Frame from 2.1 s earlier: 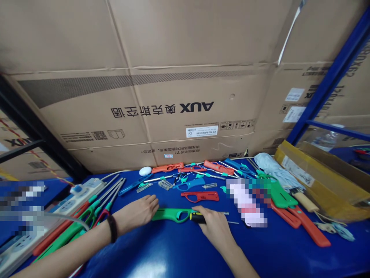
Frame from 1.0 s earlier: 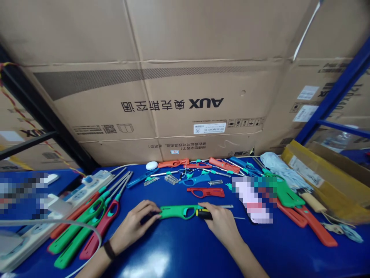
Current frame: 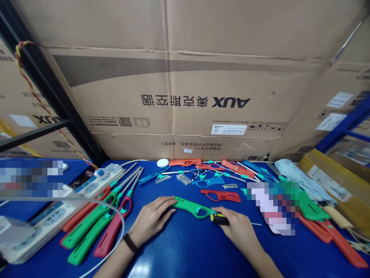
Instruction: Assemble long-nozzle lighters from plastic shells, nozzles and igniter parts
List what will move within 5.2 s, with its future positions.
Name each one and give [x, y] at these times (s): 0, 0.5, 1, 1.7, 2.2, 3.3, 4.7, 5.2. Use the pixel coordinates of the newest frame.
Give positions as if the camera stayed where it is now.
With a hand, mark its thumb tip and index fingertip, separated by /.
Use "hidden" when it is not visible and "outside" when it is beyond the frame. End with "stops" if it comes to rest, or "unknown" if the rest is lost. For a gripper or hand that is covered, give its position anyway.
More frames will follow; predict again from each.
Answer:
green long-nozzle lighter: [199, 211] [199, 212] [198, 213] [194, 215] [192, 214] [191, 215] [200, 215] [189, 216]
black and yellow screwdriver: [225, 221] [226, 218] [210, 196] [184, 185] [181, 188] [179, 188] [167, 193] [168, 198]
left hand: [174, 211]/[178, 202] [173, 214]/[177, 208] [176, 216]/[179, 202] [176, 216]/[179, 205] [176, 217]/[179, 206] [176, 218]/[178, 206] [176, 216]/[177, 208] [174, 215]/[175, 210]
right hand: [221, 221]/[211, 211] [222, 218]/[210, 209] [209, 192]/[203, 194] [193, 170]/[181, 181] [189, 173]/[178, 184] [185, 175]/[175, 186] [162, 189]/[164, 181] [158, 200]/[155, 194]

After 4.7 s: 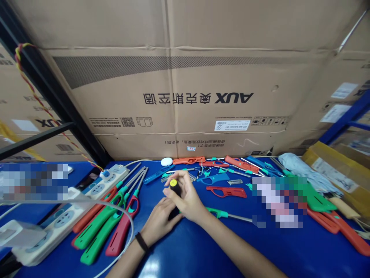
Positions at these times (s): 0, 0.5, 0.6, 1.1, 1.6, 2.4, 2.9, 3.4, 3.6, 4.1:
green long-nozzle lighter: [208, 212] [197, 213] [197, 213] [199, 215] [197, 216] [200, 217] [186, 214] [203, 216] [205, 214] [204, 220]
black and yellow screwdriver: [176, 191] [177, 196] [177, 196] [178, 195] [178, 193] [179, 194] [180, 195] [184, 196] [185, 192] [189, 198]
left hand: [184, 213]/[185, 206] [182, 212]/[183, 207] [181, 211]/[182, 209] [185, 216]/[184, 207] [185, 217]/[184, 206] [184, 217]/[183, 210] [185, 218]/[184, 207] [185, 217]/[183, 206] [185, 216]/[185, 205] [187, 223]/[188, 213]
right hand: [171, 187]/[172, 179] [167, 198]/[164, 193] [172, 200]/[163, 195] [170, 188]/[171, 191] [163, 192]/[175, 192] [158, 198]/[172, 187] [179, 198]/[170, 195] [169, 200]/[183, 192] [166, 193]/[187, 192] [188, 206]/[175, 193]

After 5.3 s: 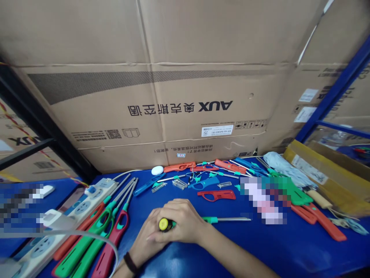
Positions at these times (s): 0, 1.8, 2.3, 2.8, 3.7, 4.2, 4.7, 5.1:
green long-nozzle lighter: [207, 220] [180, 231] [129, 229] [85, 228] stops
black and yellow screwdriver: [166, 225] [233, 229] [268, 228] [285, 227] [252, 220] stops
translucent blue lighter shell half: [144, 187] [144, 187] [144, 187] [152, 182] [200, 238] [203, 241] [200, 238] [200, 238]
translucent blue lighter shell half: [205, 183] [205, 183] [205, 183] [205, 183] [205, 183] [200, 182] [197, 200] [196, 211]
left hand: [174, 225]/[172, 223] [159, 255]/[160, 238] unknown
right hand: [143, 247]/[162, 228] [221, 194]/[240, 212] unknown

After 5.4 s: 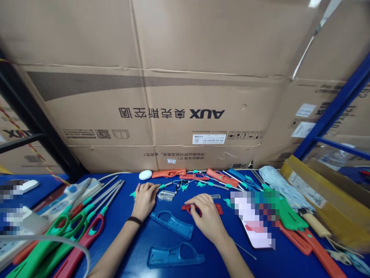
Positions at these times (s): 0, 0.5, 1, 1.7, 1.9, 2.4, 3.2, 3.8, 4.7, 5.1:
metal nozzle with green collar and igniter wires: [213, 185] [213, 185] [187, 196] [192, 176] [196, 174] [238, 164] [212, 203] [198, 241] [196, 236] [196, 233]
metal nozzle with green collar: [159, 186] [151, 181] [152, 183] [156, 190] [160, 190] [152, 186] [138, 199] [142, 200] stops
left hand: [158, 188]/[161, 185] [151, 185]/[153, 180] [153, 185]/[154, 181] [169, 197]/[170, 186] [164, 192]/[167, 188] [157, 187]/[159, 181] [157, 194]/[160, 186] [164, 217]/[174, 214] [171, 224]/[176, 212] [169, 218]/[171, 209]
right hand: [193, 204]/[186, 206] [193, 206]/[185, 208] [192, 202]/[187, 192] [188, 170]/[184, 169] [192, 165]/[189, 163] [232, 156]/[229, 153] [204, 187]/[200, 184] [194, 222]/[189, 212] [194, 219]/[188, 211] [199, 216]/[192, 206]

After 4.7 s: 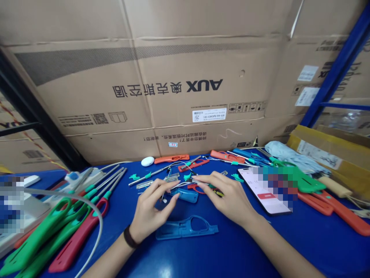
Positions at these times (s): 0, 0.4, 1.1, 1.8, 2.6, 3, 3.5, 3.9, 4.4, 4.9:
metal nozzle with green collar and igniter wires: [202, 182] [203, 180] [205, 181] [207, 183] [206, 186] [206, 187] [204, 196] [205, 201] [210, 190] [210, 191]
left hand: [176, 196]/[180, 183] [174, 191]/[175, 183] [176, 190]/[176, 177] [175, 194]/[179, 181] [172, 189]/[169, 185] [168, 186]/[166, 182] [181, 197]/[181, 196] [185, 206]/[185, 196] [179, 202]/[183, 189] [179, 207]/[185, 195]
right hand: [200, 186]/[193, 180] [205, 182]/[197, 174] [205, 182]/[197, 176] [204, 182]/[198, 181] [202, 186]/[196, 186] [201, 187]/[195, 187] [197, 199]/[190, 193] [195, 203]/[190, 199] [202, 188]/[196, 186] [202, 190]/[197, 190]

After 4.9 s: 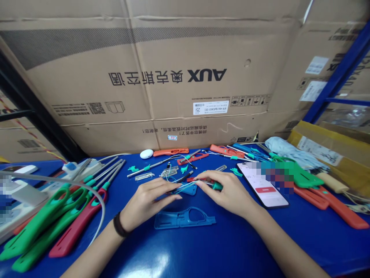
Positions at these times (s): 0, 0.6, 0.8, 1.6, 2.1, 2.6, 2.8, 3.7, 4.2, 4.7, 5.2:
metal nozzle with green collar and igniter wires: [209, 184] [207, 186] [206, 189] [205, 190] [204, 191] [203, 191] [203, 191] [201, 192] [202, 191] [202, 191] [208, 179]
left hand: [178, 199]/[184, 187] [175, 193]/[181, 190] [177, 196]/[186, 189] [179, 192]/[181, 192] [181, 196]/[185, 193] [181, 200]/[187, 191] [182, 199]/[187, 194] [182, 196]/[189, 191] [183, 194]/[188, 192] [183, 193]/[187, 189] [177, 185]/[176, 173]
right hand: [201, 183]/[195, 182] [198, 188]/[192, 185] [196, 192]/[191, 188] [195, 192]/[189, 191] [194, 195]/[193, 194] [194, 196]/[192, 193] [194, 197]/[190, 193] [193, 197]/[188, 193] [193, 195]/[189, 191] [193, 195]/[189, 191] [200, 180]/[198, 179]

